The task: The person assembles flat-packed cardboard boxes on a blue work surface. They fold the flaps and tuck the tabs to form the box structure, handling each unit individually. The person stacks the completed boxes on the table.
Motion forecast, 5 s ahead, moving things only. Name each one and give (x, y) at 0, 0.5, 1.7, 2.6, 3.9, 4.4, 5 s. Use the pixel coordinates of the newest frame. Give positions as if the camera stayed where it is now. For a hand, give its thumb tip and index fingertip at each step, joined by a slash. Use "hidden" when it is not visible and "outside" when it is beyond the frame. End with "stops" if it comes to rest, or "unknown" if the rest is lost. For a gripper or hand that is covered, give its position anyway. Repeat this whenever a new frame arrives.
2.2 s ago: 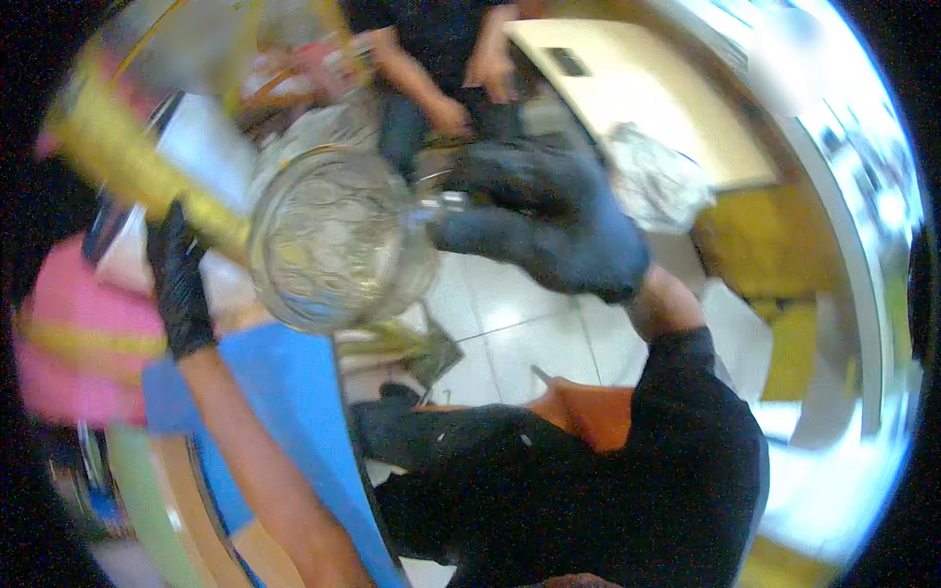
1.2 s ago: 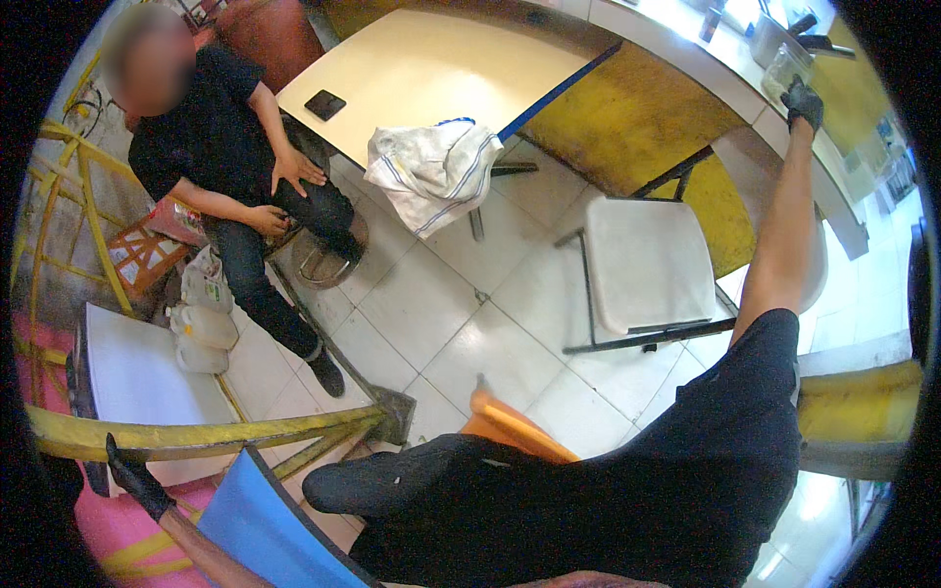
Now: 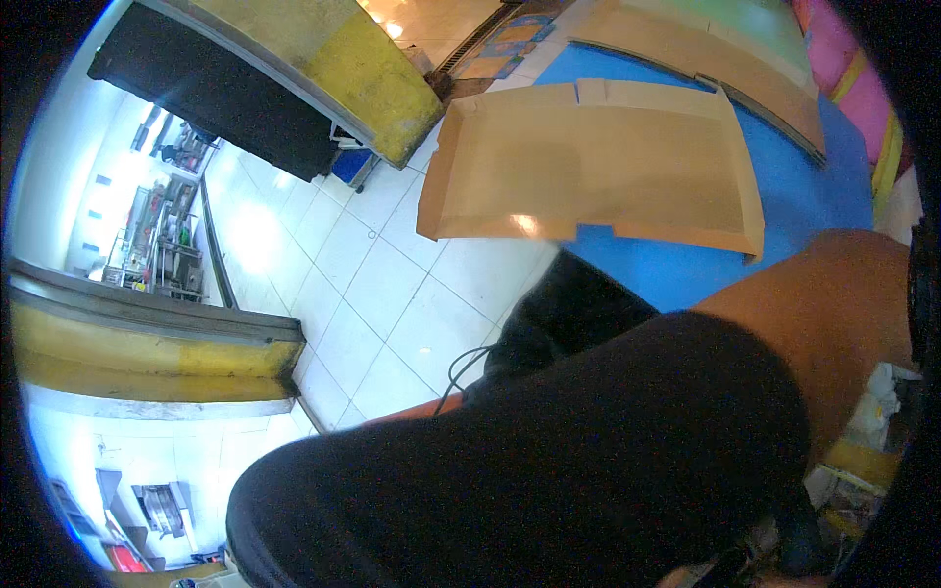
brown cardboard box with hinged lid: (591, 166) (591, 166) (591, 166) (612, 184) (695, 215) (630, 184) (623, 153)
left hand: (892, 393)/(888, 386) (821, 394)/(822, 383) (550, 290)/(555, 273) (468, 160)/(465, 139) (628, 337)/(643, 304) (656, 370)/(657, 351) (602, 283)/(590, 285)
right hand: (713, 467)/(729, 452) (740, 442)/(753, 429) (687, 391)/(695, 389) (725, 269)/(733, 237) (789, 352)/(802, 338) (671, 330)/(680, 315) (629, 300)/(645, 284)

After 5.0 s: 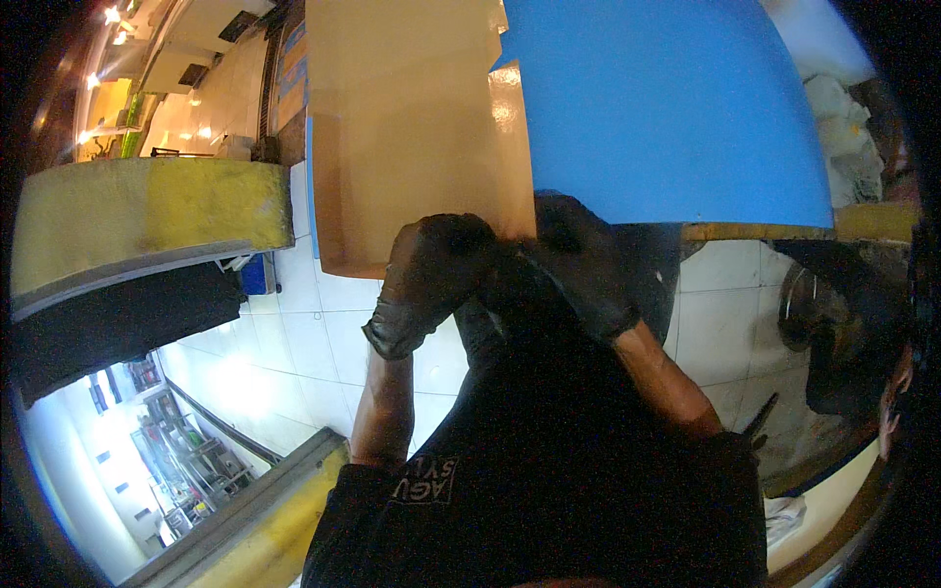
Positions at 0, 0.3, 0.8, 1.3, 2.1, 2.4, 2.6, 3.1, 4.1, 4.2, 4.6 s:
brown cardboard box with hinged lid: (415, 103) (408, 102) (408, 105) (400, 104) (399, 100) (398, 104) (398, 106) (396, 107) (395, 101) (394, 99) (493, 119)
left hand: (491, 241)/(483, 249) (456, 216)/(441, 225) (477, 225)/(462, 232) (467, 218)/(463, 221) (463, 226)/(461, 220) (465, 240)/(468, 229) (470, 238)/(474, 223) (477, 230)/(479, 220) (466, 244)/(465, 217) (467, 257)/(468, 222) (347, 275)/(348, 253)
right hand: (528, 240)/(533, 208) (520, 238)/(524, 202) (503, 243)/(502, 206) (504, 237)/(505, 199) (487, 230)/(494, 193) (502, 227)/(506, 186) (500, 220)/(506, 178) (496, 217)/(503, 184) (508, 240)/(498, 185) (520, 210)/(514, 153) (661, 174)/(638, 136)

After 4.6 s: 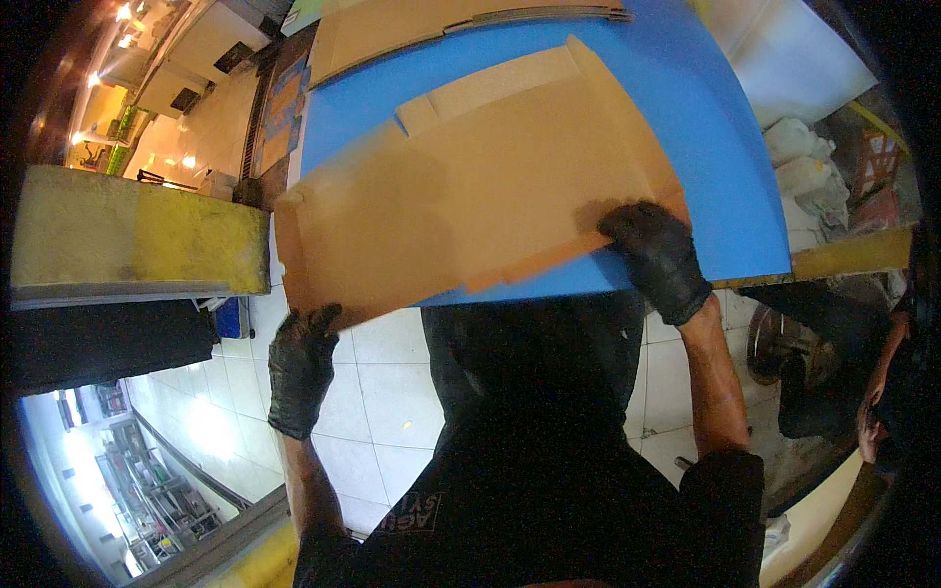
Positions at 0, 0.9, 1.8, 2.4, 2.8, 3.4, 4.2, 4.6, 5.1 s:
brown cardboard box with hinged lid: (470, 188) (471, 182) (517, 171) (539, 163) (540, 165) (536, 165) (518, 168) (552, 226) (654, 182)
left hand: (331, 334)/(333, 314) (574, 273)/(586, 233) (645, 253)/(637, 242) (681, 235)/(667, 229) (670, 230)/(661, 226) (675, 246)/(661, 247) (663, 237)/(657, 227) (623, 405)/(628, 396) (574, 290)/(595, 277)
right hand: (624, 243)/(604, 211) (665, 267)/(654, 237) (648, 260)/(682, 234) (642, 286)/(669, 261) (645, 274)/(671, 252) (661, 255)/(675, 246) (694, 251)/(715, 232) (722, 251)/(756, 223) (708, 297)/(726, 267)

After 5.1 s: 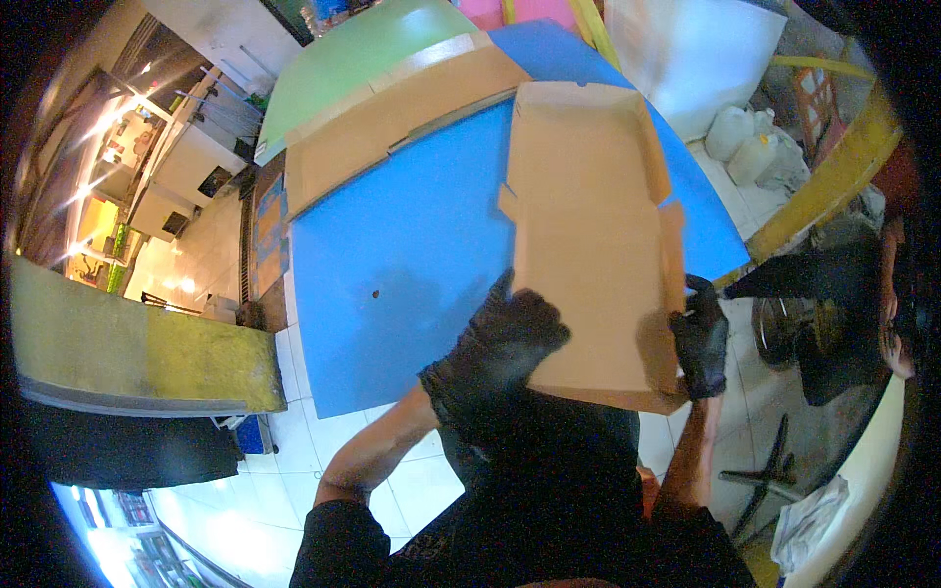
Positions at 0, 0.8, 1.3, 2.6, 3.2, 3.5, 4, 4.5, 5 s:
brown cardboard box with hinged lid: (593, 235) (567, 241) (516, 264) (385, 304) (389, 257) (383, 251) (397, 222) (396, 222) (391, 229)
stack of flat cardboard box blanks: (394, 118) (394, 118) (397, 117) (489, 90) (567, 75) (559, 74) (566, 70) (550, 61) (524, 49)
left hand: (543, 352)/(559, 335) (360, 246)/(354, 237) (434, 312)/(433, 290) (346, 384)/(340, 370) (346, 319)/(344, 307) (338, 301)/(341, 298) (332, 271)/(335, 275) (332, 276)/(332, 276) (330, 278)/(332, 279)
right hand: (679, 316)/(686, 283) (657, 211)/(677, 170) (521, 99)/(528, 67) (547, 147)/(551, 142) (537, 113)/(543, 114) (520, 126)/(527, 105) (556, 147)/(546, 120) (515, 121)/(508, 111) (489, 116)/(488, 90)

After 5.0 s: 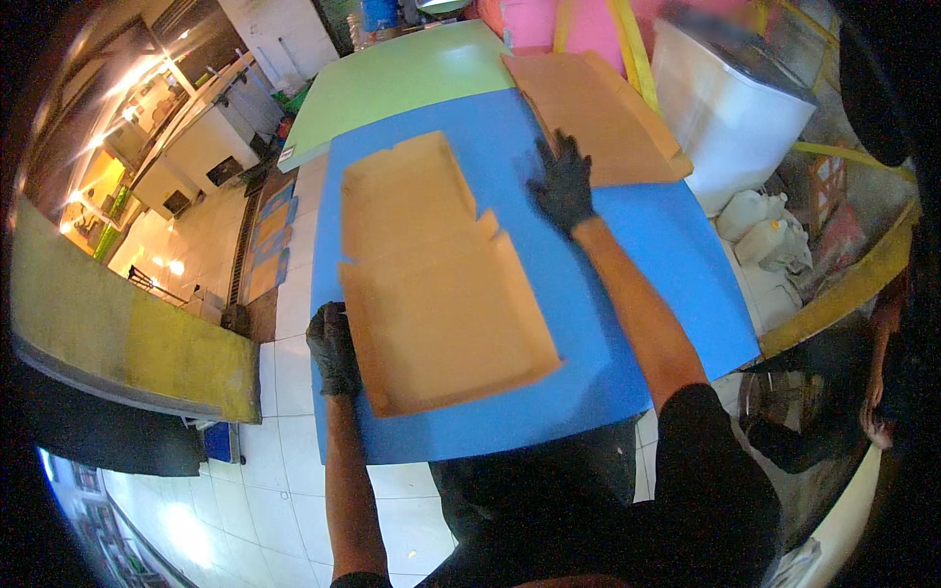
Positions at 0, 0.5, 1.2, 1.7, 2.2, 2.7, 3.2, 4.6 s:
brown cardboard box with hinged lid: (437, 272) (437, 272) (437, 272) (434, 282) (460, 305) (463, 306) (468, 305) (506, 345)
left hand: (349, 309)/(349, 310) (326, 262)/(330, 260) (295, 279)/(296, 271) (549, 368)/(525, 354) (498, 409)/(486, 416) (481, 405)/(478, 405) (490, 406)/(491, 400) (430, 352)/(403, 327)
right hand: (541, 174)/(545, 147) (527, 244)/(534, 212) (520, 244)/(524, 220) (543, 314)/(542, 303) (528, 396)/(530, 386) (508, 409)/(515, 389) (508, 399)/(518, 374) (578, 338)/(587, 305)

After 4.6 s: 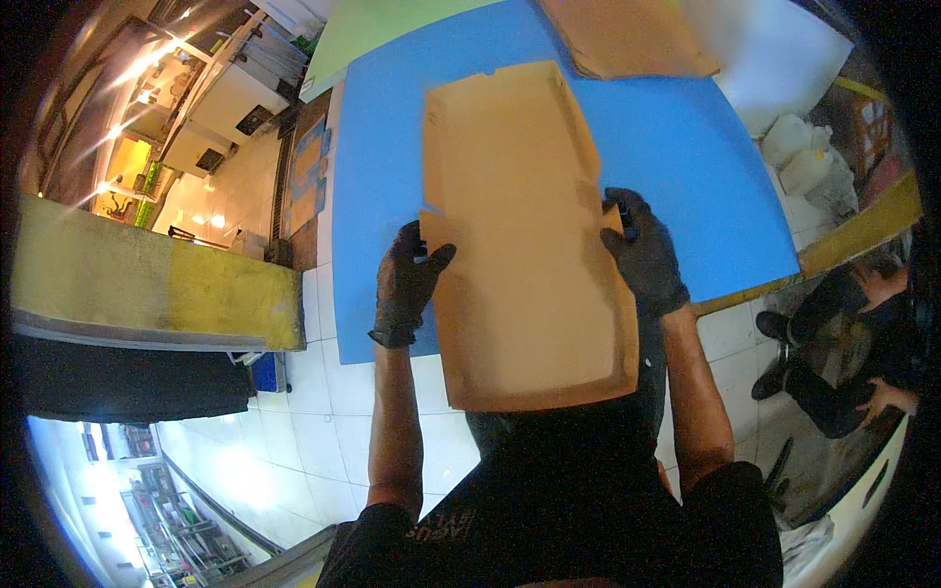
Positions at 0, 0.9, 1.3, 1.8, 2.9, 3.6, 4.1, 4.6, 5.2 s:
brown cardboard box with hinged lid: (525, 235) (548, 279) (544, 275) (562, 298) (488, 163) (463, 155) (462, 149) (456, 144) (466, 155)
left hand: (449, 247)/(423, 224) (446, 282)/(430, 282) (458, 278)/(463, 279) (474, 336)/(462, 314) (561, 165)/(554, 170) (553, 169)/(535, 170) (552, 175)/(541, 171) (553, 165)/(527, 163) (482, 169)/(472, 153)
right hand: (601, 231)/(609, 196) (614, 236)/(624, 222) (612, 247)/(615, 235) (639, 302)/(656, 270) (573, 156)/(569, 145) (579, 157)/(574, 149) (574, 158)/(569, 153) (547, 158)/(552, 152) (584, 163)/(584, 162)

